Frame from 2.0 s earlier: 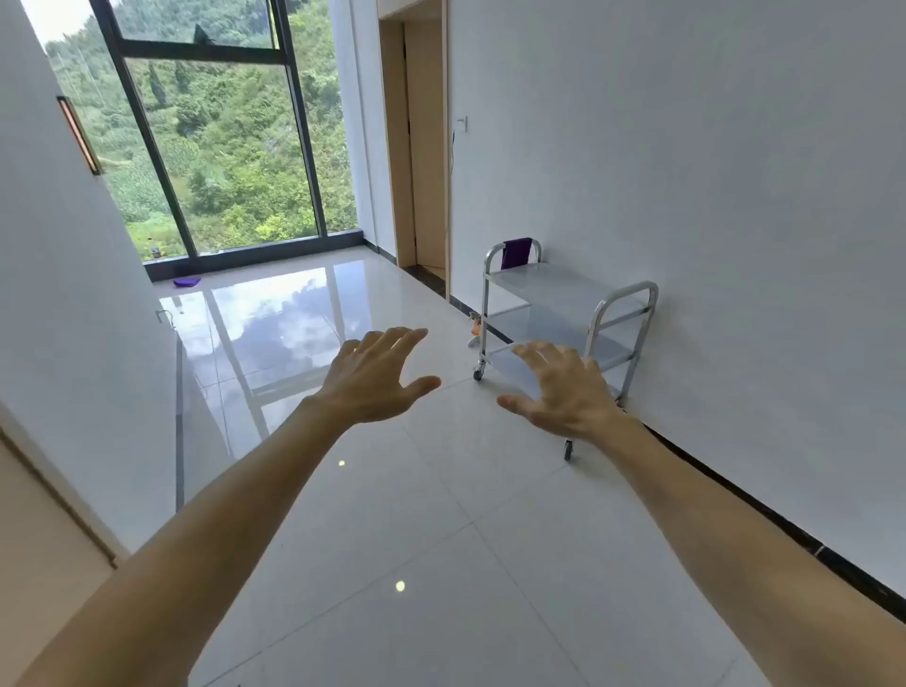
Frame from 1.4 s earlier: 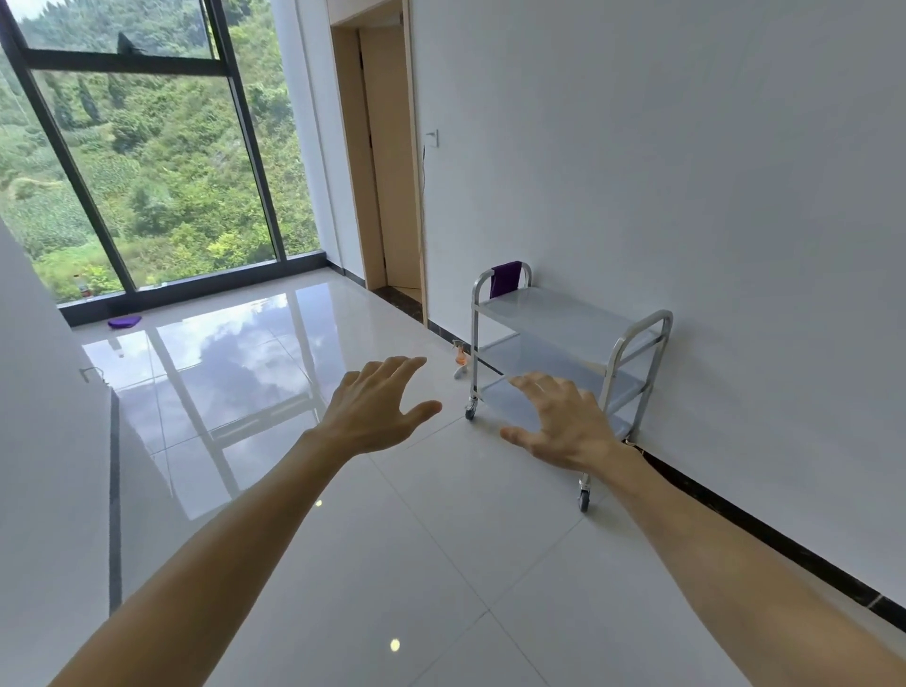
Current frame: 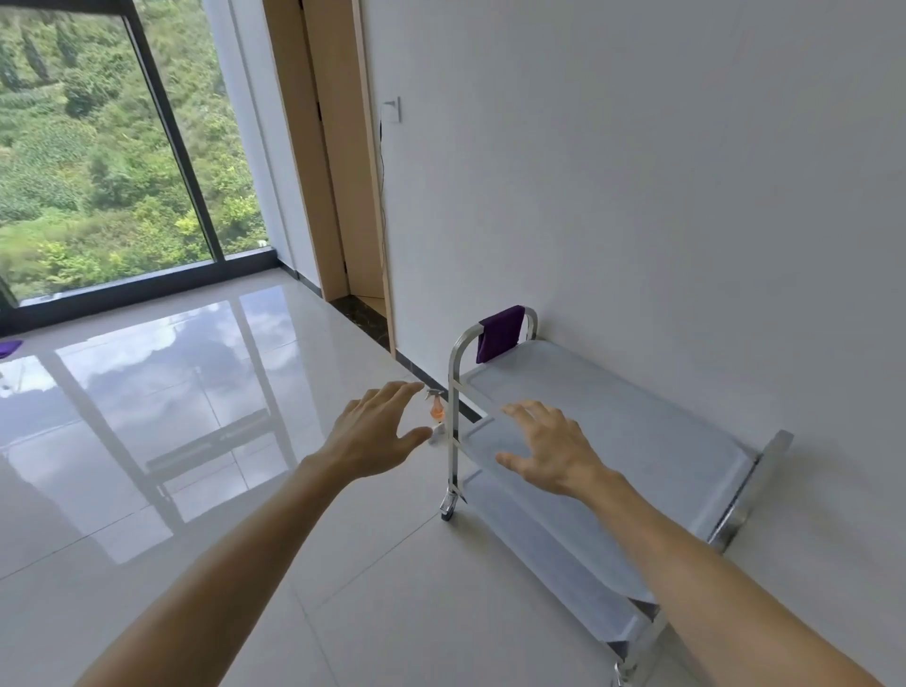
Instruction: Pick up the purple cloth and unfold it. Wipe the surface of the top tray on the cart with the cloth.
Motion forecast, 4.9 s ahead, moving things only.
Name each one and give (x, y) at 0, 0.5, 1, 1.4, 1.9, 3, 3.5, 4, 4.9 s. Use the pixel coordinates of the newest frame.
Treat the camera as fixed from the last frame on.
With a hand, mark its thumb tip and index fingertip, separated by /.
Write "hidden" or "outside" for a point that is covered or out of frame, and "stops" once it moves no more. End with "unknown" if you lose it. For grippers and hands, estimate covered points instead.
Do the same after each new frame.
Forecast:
purple cloth: (500, 333) (500, 333) (500, 333) (500, 333) (501, 330) (508, 330) (529, 338) (515, 390) (520, 394)
left hand: (433, 429)/(422, 381) (451, 342)/(448, 316) (472, 319)/(470, 304) (479, 313)/(477, 306) (483, 317)/(484, 315) (481, 305)/(484, 306) (505, 295)/(509, 294) (504, 338)/(510, 345) (531, 372)/(538, 369)
right hand: (496, 451)/(504, 405) (496, 362)/(503, 335) (507, 321)/(511, 306) (515, 318)/(519, 310) (519, 307)/(523, 309) (522, 300)/(524, 294) (552, 315)/(553, 314) (546, 363)/(544, 362) (558, 407)/(573, 405)

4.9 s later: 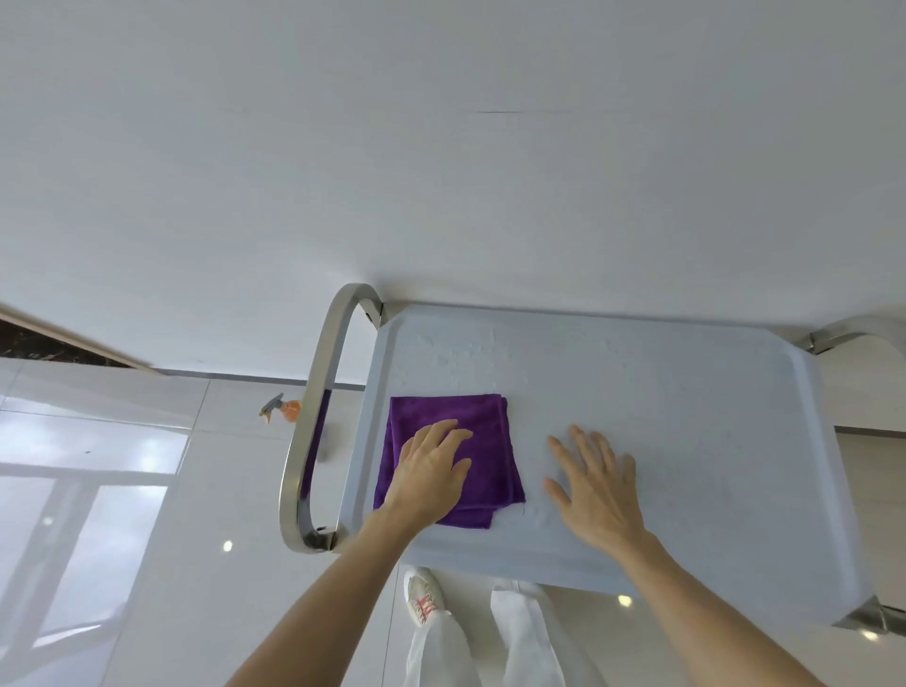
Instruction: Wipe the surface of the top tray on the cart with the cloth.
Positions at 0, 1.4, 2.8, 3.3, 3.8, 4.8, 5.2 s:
purple cloth: (450, 456) (467, 506) (418, 410) (424, 371) (461, 408) (479, 520) (474, 517)
left hand: (466, 456)/(467, 426) (509, 509)/(493, 460) (459, 406)/(444, 368) (465, 368)/(450, 331) (501, 416)/(498, 373) (529, 541)/(520, 486) (528, 539)/(517, 484)
right hand: (547, 478)/(555, 438) (544, 484)/(558, 441) (543, 468)/(555, 433) (539, 455)/(553, 414) (538, 453)/(552, 415) (557, 450)/(558, 417) (638, 490)/(644, 450)

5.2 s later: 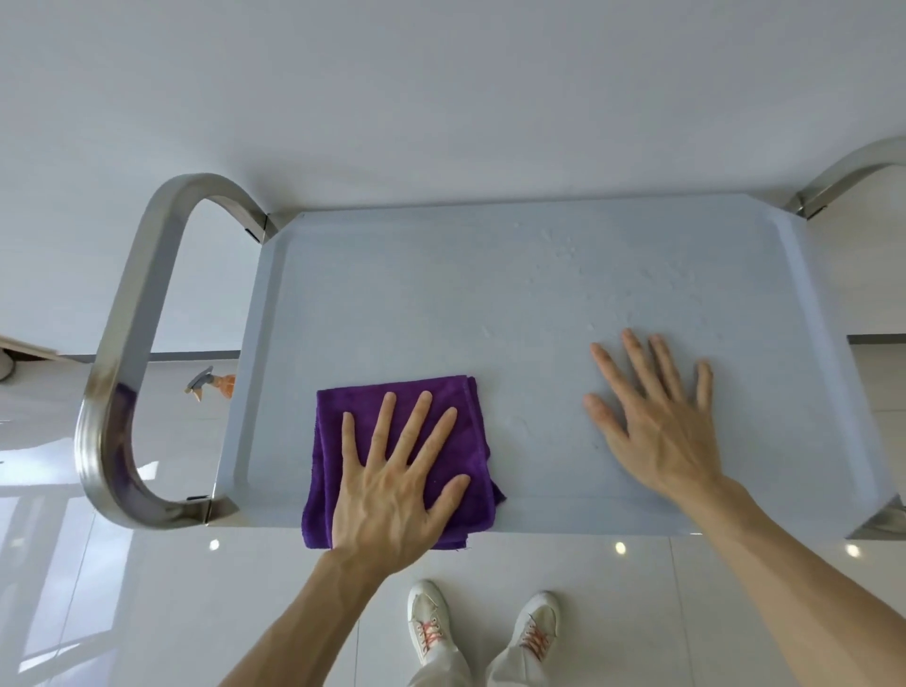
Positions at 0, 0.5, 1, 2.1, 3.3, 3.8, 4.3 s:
purple cloth: (401, 462) (491, 462) (482, 382) (425, 310) (520, 365) (520, 365) (529, 369)
left hand: (460, 478)/(444, 412) (556, 477)/(536, 408) (549, 384)/(527, 327) (479, 311)/(468, 263) (433, 372)/(426, 336) (430, 378)/(424, 337) (420, 375)/(423, 337)
right hand: (595, 399)/(602, 353) (593, 395)/(603, 344) (595, 392)/(606, 343) (598, 390)/(608, 340) (608, 387)/(606, 350) (616, 331)/(620, 306) (474, 352)/(475, 313)

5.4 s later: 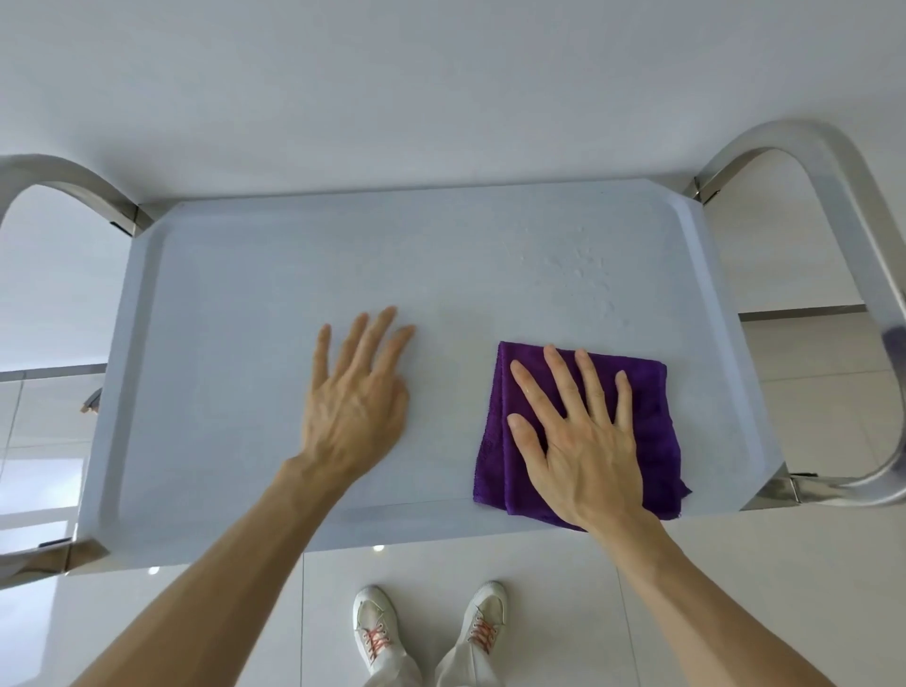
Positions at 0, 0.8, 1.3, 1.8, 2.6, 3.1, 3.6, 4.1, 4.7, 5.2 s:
purple cloth: (582, 435) (546, 422) (615, 375) (625, 369) (620, 270) (467, 256) (613, 288) (624, 412) (641, 339) (643, 247)
left hand: (387, 378)/(396, 328) (421, 359)/(420, 310) (423, 357)/(421, 309) (424, 356)/(422, 309) (425, 359)/(421, 311) (425, 358)/(420, 313) (426, 357)/(420, 310) (429, 354)/(424, 311) (525, 333)/(517, 293) (528, 336)/(519, 292)
right hand: (518, 416)/(525, 365) (470, 399)/(506, 345) (543, 343)/(575, 300) (562, 365)/(565, 314) (556, 245)/(577, 206) (397, 250)/(413, 207) (549, 272)/(565, 228) (555, 403)/(570, 346) (579, 319)/(595, 270) (586, 222)/(605, 183)

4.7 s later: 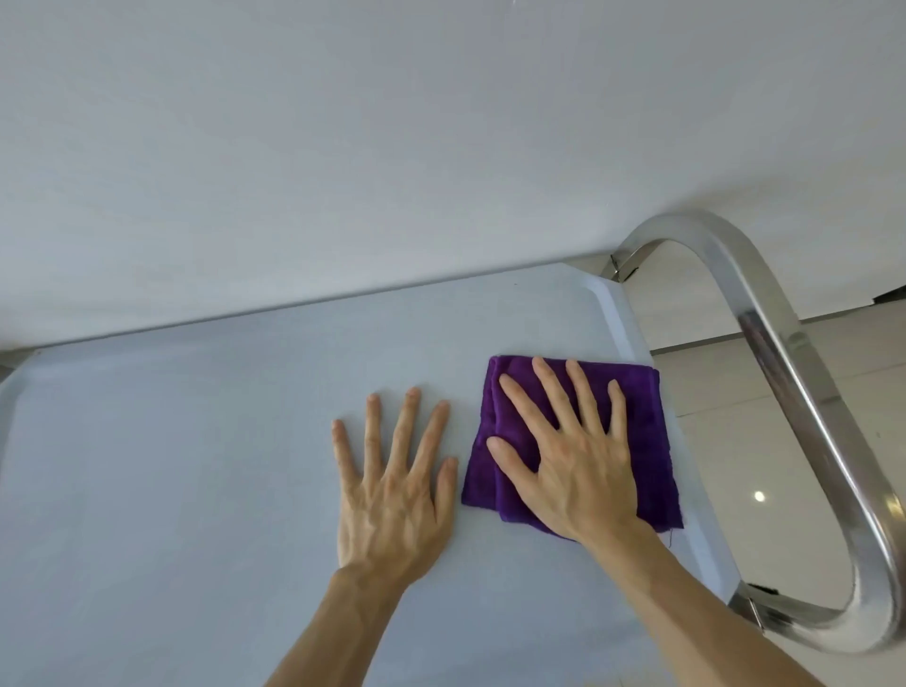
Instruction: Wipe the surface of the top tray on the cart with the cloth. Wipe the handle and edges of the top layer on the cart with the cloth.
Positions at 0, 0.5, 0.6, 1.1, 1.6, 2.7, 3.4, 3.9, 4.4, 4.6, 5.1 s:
purple cloth: (573, 443) (566, 334) (568, 336) (630, 456) (626, 626) (840, 604) (758, 370) (836, 543) (739, 341) (711, 305) (798, 454)
left hand: (443, 460)/(433, 408) (446, 463)/(434, 408) (446, 464)/(434, 409) (450, 462)/(440, 406) (450, 462)/(437, 404) (584, 585)/(541, 513) (589, 583)/(545, 510) (589, 585)/(546, 513) (584, 584)/(544, 509) (584, 583)/(545, 508) (586, 590)/(545, 514)
right hand: (499, 438)/(513, 377) (498, 324)/(516, 276) (501, 327)/(516, 277) (560, 443)/(584, 384) (543, 632)/(576, 548) (806, 598)/(802, 569) (718, 354)/(716, 280) (830, 543)/(834, 435) (705, 330)/(704, 242) (678, 288)/(671, 221) (765, 436)/(806, 337)

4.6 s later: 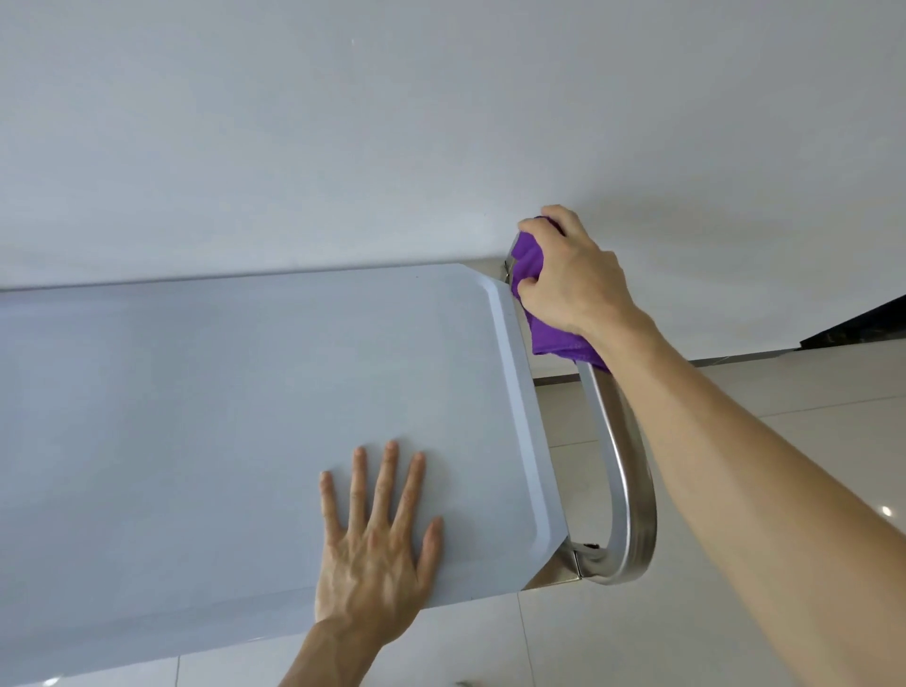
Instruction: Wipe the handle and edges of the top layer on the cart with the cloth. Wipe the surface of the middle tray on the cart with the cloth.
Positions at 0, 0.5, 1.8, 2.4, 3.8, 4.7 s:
purple cloth: (553, 295) (588, 408) (594, 560) (543, 557) (526, 622) (467, 554)
left hand: (431, 523)/(412, 462) (431, 529)/(411, 467) (476, 637)/(463, 534) (482, 636)/(463, 567) (435, 637)/(449, 622) (382, 561)/(382, 537)
right hand: (525, 278)/(524, 224) (567, 393)/(587, 309) (600, 571)/(664, 560) (528, 544)/(585, 541) (523, 610)/(538, 615) (420, 539)/(429, 504)

